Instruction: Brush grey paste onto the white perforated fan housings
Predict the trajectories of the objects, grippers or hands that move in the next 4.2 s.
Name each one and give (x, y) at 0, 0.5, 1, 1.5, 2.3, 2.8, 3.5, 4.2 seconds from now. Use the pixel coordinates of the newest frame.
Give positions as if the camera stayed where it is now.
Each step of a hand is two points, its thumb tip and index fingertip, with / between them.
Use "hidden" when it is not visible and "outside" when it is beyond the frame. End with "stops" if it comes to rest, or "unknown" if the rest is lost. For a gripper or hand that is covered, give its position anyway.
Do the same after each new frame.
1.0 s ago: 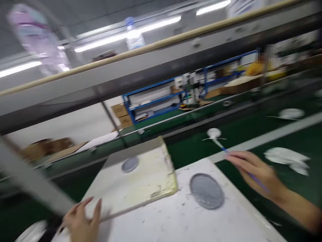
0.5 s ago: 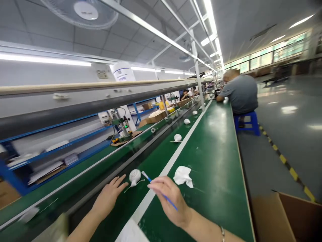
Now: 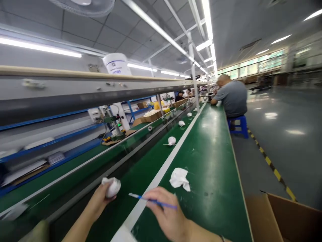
thin blue paintbrush: (153, 201) outside outside outside outside outside outside outside
white perforated fan housing: (85, 238) outside hidden hidden hidden hidden hidden hidden
right hand: (147, 202)/(142, 200) outside outside outside outside outside outside outside

